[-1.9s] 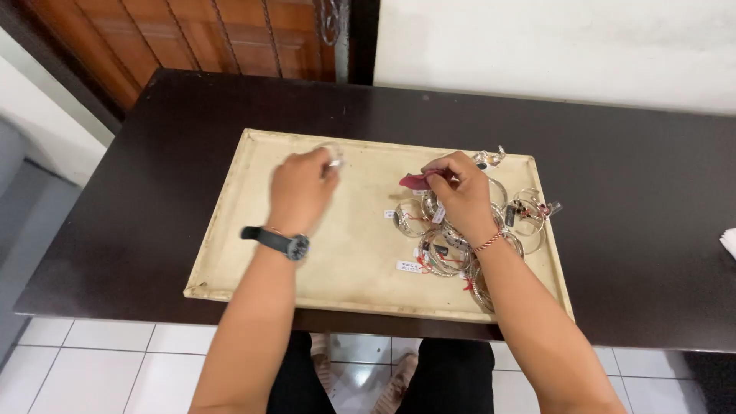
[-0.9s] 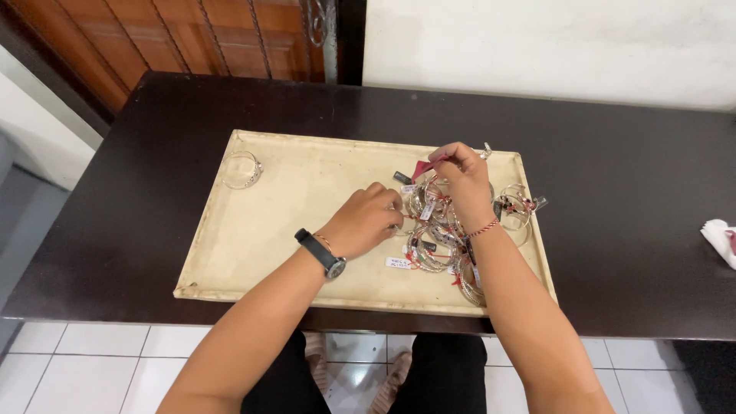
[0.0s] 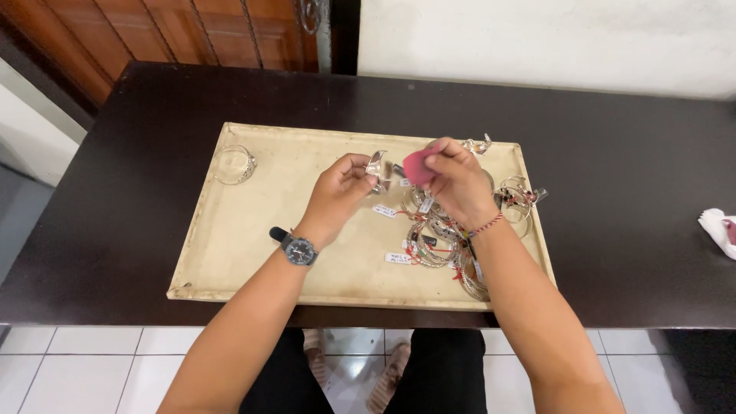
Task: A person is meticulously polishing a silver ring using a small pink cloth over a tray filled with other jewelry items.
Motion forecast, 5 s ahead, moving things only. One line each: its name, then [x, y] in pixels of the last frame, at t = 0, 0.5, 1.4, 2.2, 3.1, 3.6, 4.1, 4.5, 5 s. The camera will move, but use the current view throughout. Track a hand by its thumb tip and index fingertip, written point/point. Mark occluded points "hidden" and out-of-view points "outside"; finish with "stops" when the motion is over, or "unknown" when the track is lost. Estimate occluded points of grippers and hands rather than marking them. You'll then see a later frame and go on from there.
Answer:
silver cuff with dark stone: [378, 174] [375, 189] [382, 167] [383, 176] [389, 175] [390, 182] [397, 183] [397, 184] [386, 180]
small pink polishing cloth: [420, 167] [389, 181] [391, 179] [389, 176] [397, 174] [401, 173] [409, 164] [408, 161] [397, 168]
left hand: [374, 179]/[374, 165] [395, 194]/[392, 181] [382, 189]/[382, 181] [388, 193]/[386, 187] [385, 191]/[388, 177] [386, 198]/[391, 193] [385, 196]/[397, 195] [389, 202]/[395, 197] [383, 193]/[389, 187]
right hand: [426, 159]/[430, 154] [396, 172]/[410, 164] [393, 176]/[395, 177] [388, 178]/[393, 179] [388, 183]/[397, 178] [398, 176]/[401, 182] [410, 161]/[407, 174] [402, 165]/[405, 178] [399, 176]/[399, 176]

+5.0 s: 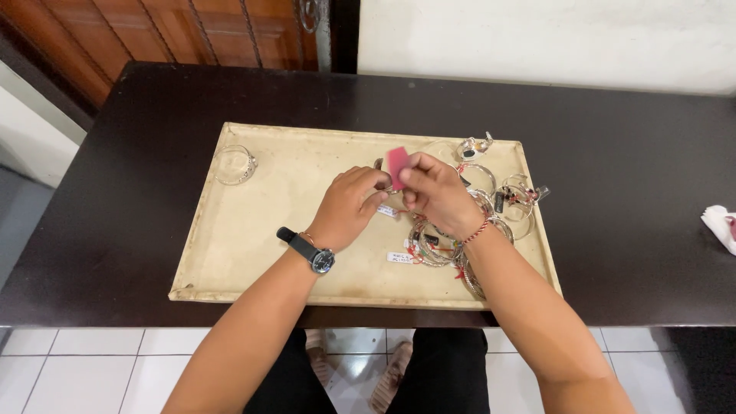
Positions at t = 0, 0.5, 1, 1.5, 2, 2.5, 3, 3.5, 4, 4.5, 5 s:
silver cuff with dark stone: [388, 179] [387, 187] [388, 182] [384, 176] [378, 164] [380, 168] [386, 170] [381, 177] [378, 179] [386, 189] [380, 194]
small pink polishing cloth: [398, 167] [400, 175] [396, 167] [394, 167] [386, 175] [394, 171] [393, 168] [390, 173] [389, 169] [379, 169] [380, 168]
left hand: [385, 192]/[390, 186] [391, 194]/[394, 185] [384, 186]/[386, 175] [384, 184]/[381, 171] [374, 174]/[374, 162] [381, 178]/[382, 168] [390, 183]/[390, 177] [394, 194]/[392, 190] [387, 202]/[391, 186] [375, 170]/[384, 166] [377, 171]/[382, 166]
right hand: [400, 175]/[400, 175] [402, 172]/[407, 179] [400, 174]/[404, 179] [396, 174]/[399, 179] [384, 186]/[391, 182] [391, 181]/[397, 182] [396, 177]/[401, 178] [390, 183]/[395, 175] [389, 182]/[395, 173] [383, 192]/[386, 160] [395, 174]/[388, 178]

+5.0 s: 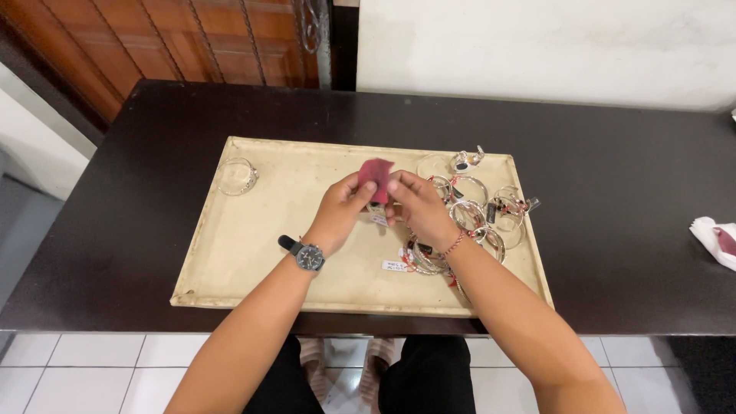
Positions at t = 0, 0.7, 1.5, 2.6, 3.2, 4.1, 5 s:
silver cuff with dark stone: [376, 205] [389, 185] [370, 169] [378, 170] [375, 168] stops
small pink polishing cloth: [376, 179] [410, 169] [380, 176] [391, 182] [391, 174] stops
left hand: [372, 183]/[378, 178] [394, 193]/[391, 188] [374, 179]/[372, 167] [391, 188]/[379, 147] [373, 169]/[369, 148] [371, 167]/[366, 151] [369, 164]/[366, 149]
right hand: [389, 185]/[383, 189] [413, 168]/[418, 169] [386, 176]/[381, 178] [395, 175]/[395, 181] [396, 174]/[398, 175] [392, 180]/[394, 173] [392, 182]/[393, 179]

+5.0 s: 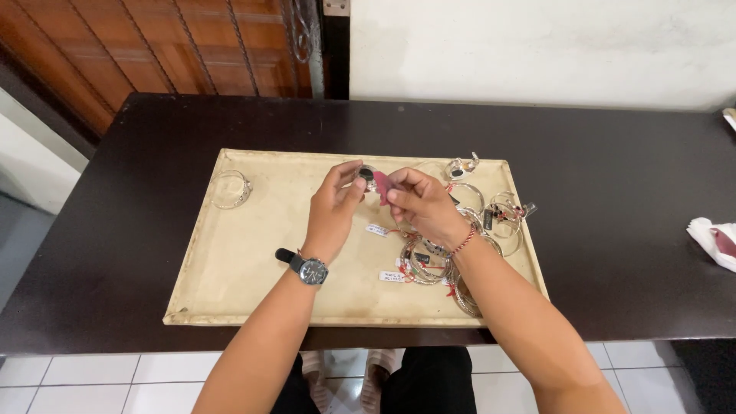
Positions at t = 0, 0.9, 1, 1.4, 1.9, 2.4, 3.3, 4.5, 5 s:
left hand: [362, 176]/[359, 160] [363, 180]/[364, 166] [369, 183]/[368, 171] [372, 185]/[368, 168] [370, 183]/[368, 174] [368, 176]/[365, 163] [371, 181]/[368, 164] [374, 184]/[362, 166] [370, 182]/[365, 161]

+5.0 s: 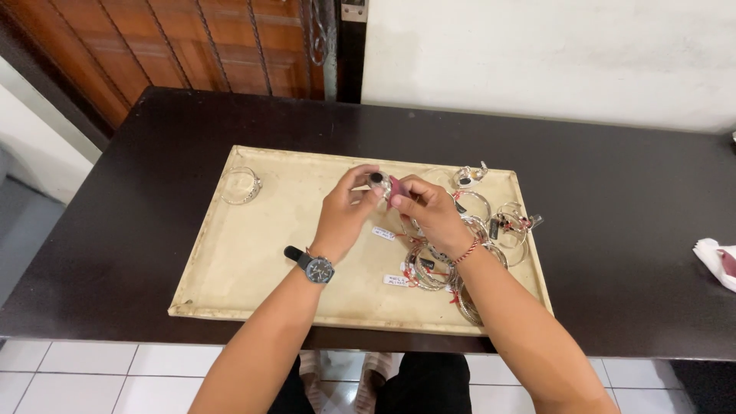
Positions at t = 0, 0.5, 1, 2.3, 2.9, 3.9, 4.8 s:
left hand: [380, 186]/[377, 164] [383, 186]/[381, 172] [385, 191]/[377, 165] [384, 188]/[378, 171] [374, 184]/[374, 165] [381, 189]/[379, 165] [400, 204]/[382, 158]
right hand: [389, 199]/[399, 207] [393, 194]/[401, 213] [393, 192]/[403, 205] [395, 195]/[403, 196] [402, 186]/[399, 186] [396, 193]/[397, 190] [398, 196]/[400, 199]

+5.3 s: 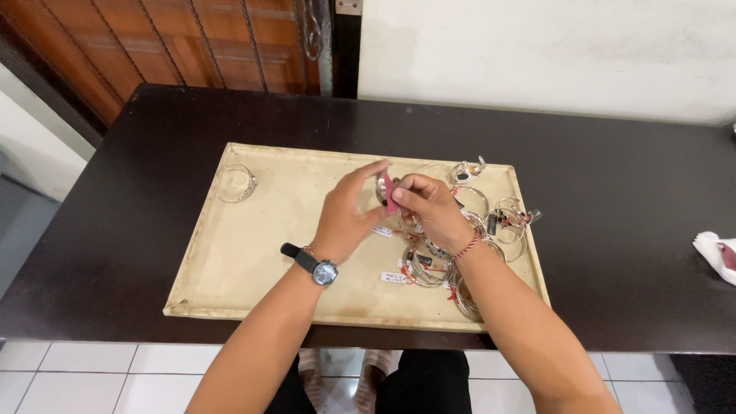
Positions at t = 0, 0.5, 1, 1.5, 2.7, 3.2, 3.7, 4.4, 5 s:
silver cuff with dark stone: [383, 190] [383, 195] [382, 193] [376, 184] [374, 191] [376, 194] [379, 196] [375, 208] [376, 193]
left hand: [402, 207]/[387, 160] [402, 211]/[391, 167] [403, 209]/[385, 163] [393, 198]/[367, 162] [367, 176]/[366, 200] [359, 179]/[368, 201] [350, 172]/[369, 199] [371, 184]/[376, 208] [362, 173]/[375, 177]
right hand: [393, 193]/[397, 198] [394, 192]/[397, 200] [394, 194]/[399, 198] [392, 193]/[403, 194] [387, 196]/[393, 183] [383, 203]/[386, 186] [384, 205]/[384, 188] [381, 207]/[382, 195] [386, 207]/[389, 199]

